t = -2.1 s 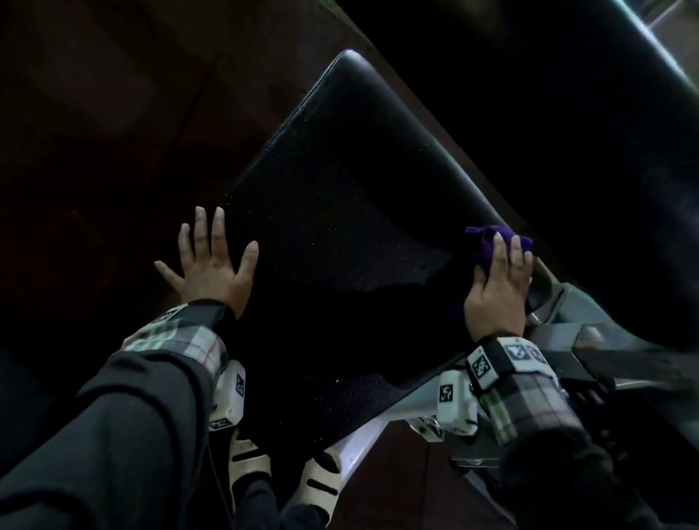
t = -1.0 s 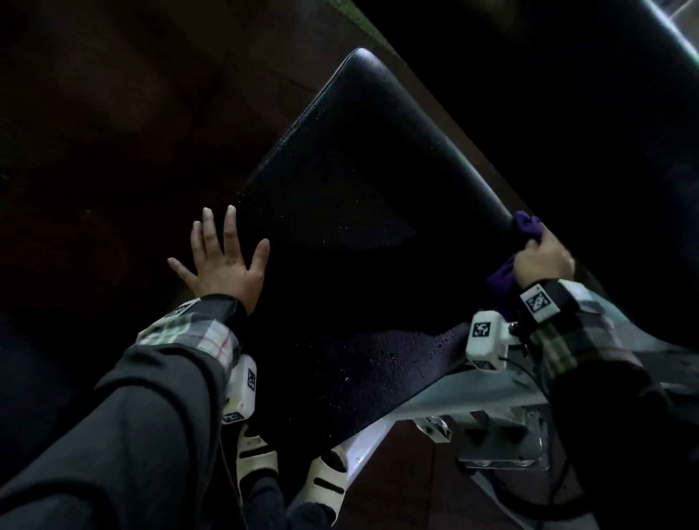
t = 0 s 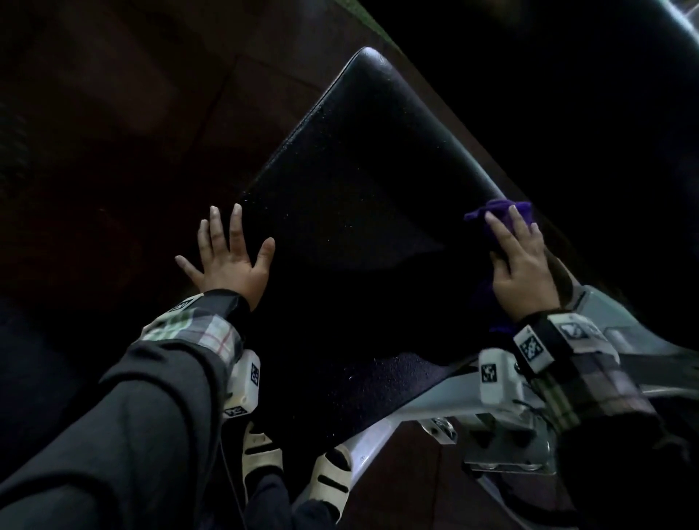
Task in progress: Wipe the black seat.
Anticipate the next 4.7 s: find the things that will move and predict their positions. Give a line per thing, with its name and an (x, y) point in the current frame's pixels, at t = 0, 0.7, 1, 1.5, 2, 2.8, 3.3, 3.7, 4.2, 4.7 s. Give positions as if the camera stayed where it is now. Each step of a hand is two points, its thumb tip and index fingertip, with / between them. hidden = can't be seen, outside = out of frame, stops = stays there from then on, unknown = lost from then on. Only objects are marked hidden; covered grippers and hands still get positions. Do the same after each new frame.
purple cloth: (500, 223) (469, 181) (507, 204) (477, 191) (461, 154) (434, 129) (448, 140) (432, 153) (411, 97) (424, 112)
right hand: (495, 254)/(493, 213) (466, 213)/(461, 174) (504, 224)/(500, 192) (483, 229)/(472, 187) (472, 166)/(467, 149) (445, 154)/(431, 116) (457, 156)/(446, 120) (436, 201)/(417, 157) (423, 125)/(416, 83) (436, 149)/(424, 96)

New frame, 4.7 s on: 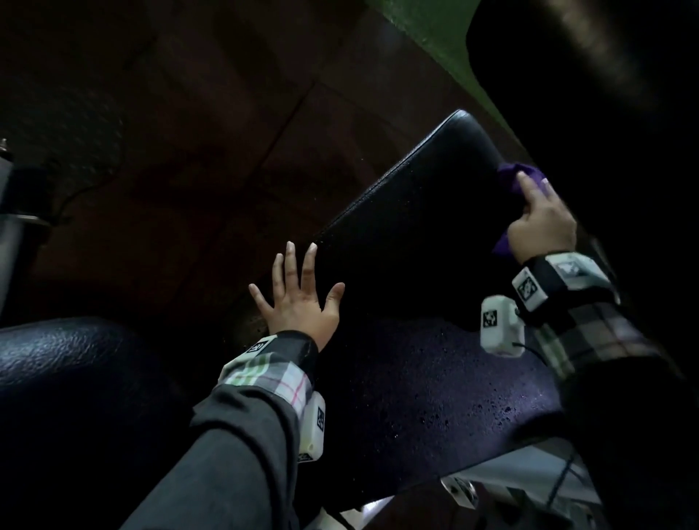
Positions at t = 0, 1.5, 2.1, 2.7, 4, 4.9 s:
purple cloth: (518, 186) (486, 134) (489, 146) (456, 171) (480, 228) (474, 194)
right hand: (525, 224)/(520, 170) (488, 170)/(489, 117) (492, 187)/(476, 141) (470, 216)/(439, 177) (494, 283)/(462, 238) (480, 250)/(449, 200)

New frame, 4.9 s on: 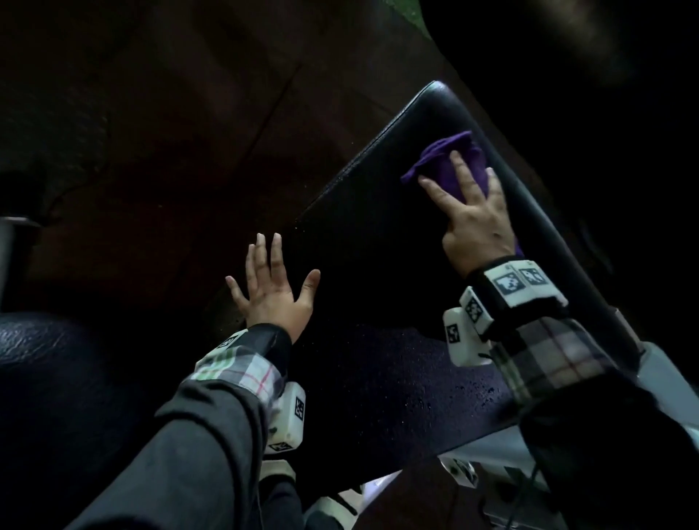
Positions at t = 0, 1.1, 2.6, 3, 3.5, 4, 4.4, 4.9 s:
purple cloth: (450, 169) (481, 258) (515, 265) (481, 275) (537, 278) (542, 315) (516, 316) (545, 320)
right hand: (458, 228)/(425, 178) (487, 315)/(460, 265) (515, 321)/(493, 272) (495, 331)/(459, 281) (530, 334)/(516, 278) (532, 366)/(524, 313) (508, 365)/(496, 319) (515, 348)/(521, 309)

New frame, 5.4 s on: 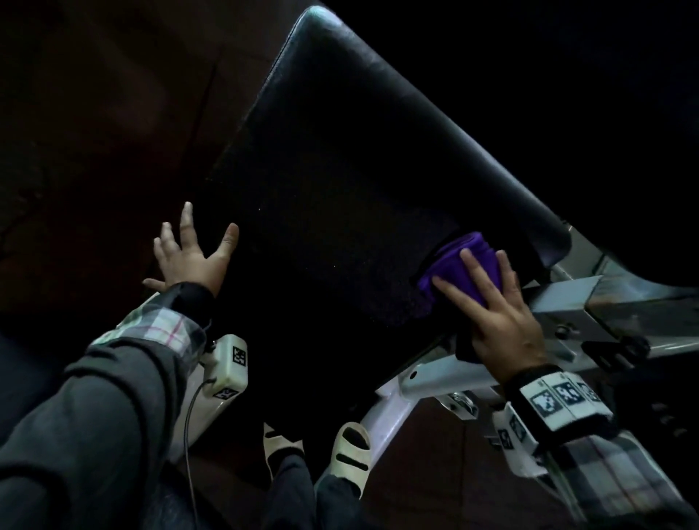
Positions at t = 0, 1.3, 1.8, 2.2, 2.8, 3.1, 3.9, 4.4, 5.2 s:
purple cloth: (463, 272) (413, 268) (379, 244) (430, 207) (382, 227) (345, 210) (390, 210) (342, 186) (308, 174)
left hand: (234, 225)/(187, 203) (233, 225)/(175, 211) stops
right hand: (481, 313)/(444, 271) (431, 316)/(390, 279) (386, 293)/(355, 256) (436, 260)/(406, 211) (404, 276)/(360, 241) (348, 260)/(318, 231) (361, 255)/(372, 205) (323, 226)/(328, 166) (313, 220)/(285, 176)

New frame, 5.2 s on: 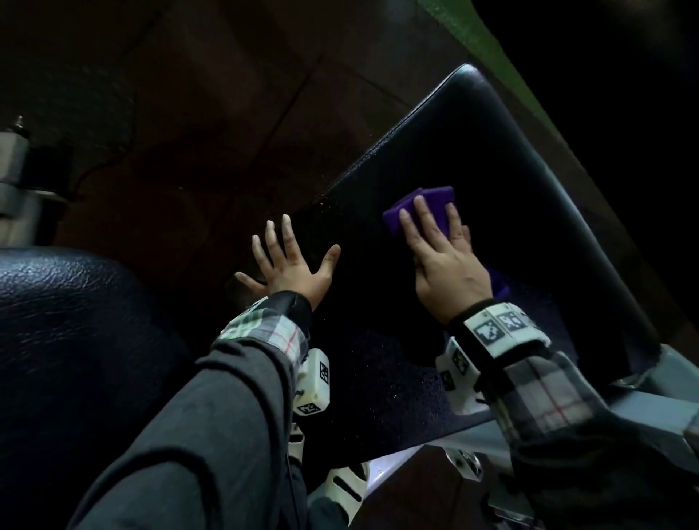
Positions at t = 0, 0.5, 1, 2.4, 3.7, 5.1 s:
purple cloth: (426, 221) (443, 231) (434, 246) (395, 213) (473, 371) (457, 362)
right hand: (416, 264)/(402, 215) (441, 272)/(424, 228) (427, 292)/(414, 244) (395, 253)/(367, 223) (468, 418)/(458, 363) (451, 415)/(432, 353)

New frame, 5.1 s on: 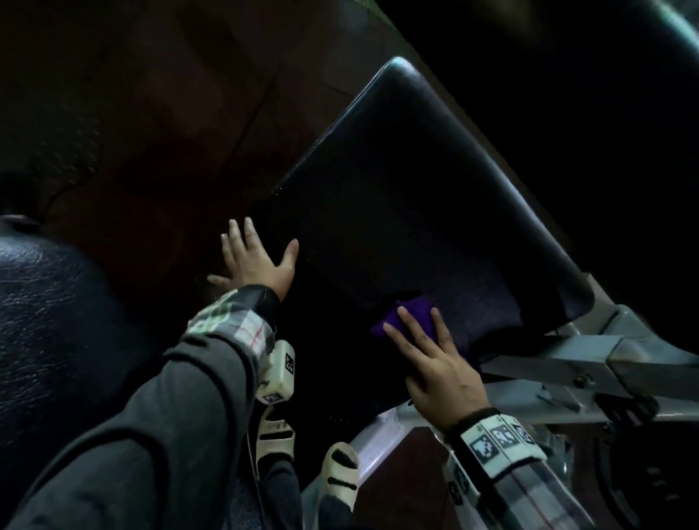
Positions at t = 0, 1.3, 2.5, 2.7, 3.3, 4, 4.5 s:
purple cloth: (411, 325) (415, 328) (385, 309) (348, 303) (383, 279) (365, 268) (351, 288)
left hand: (294, 239)/(244, 217) (451, 341)/(409, 306) (418, 307)/(399, 278) (378, 295)/(356, 270) (415, 284)/(401, 254) (397, 273)/(382, 244) (385, 295)/(366, 268)
right hand: (410, 373)/(387, 318) (456, 261)/(480, 215) stops

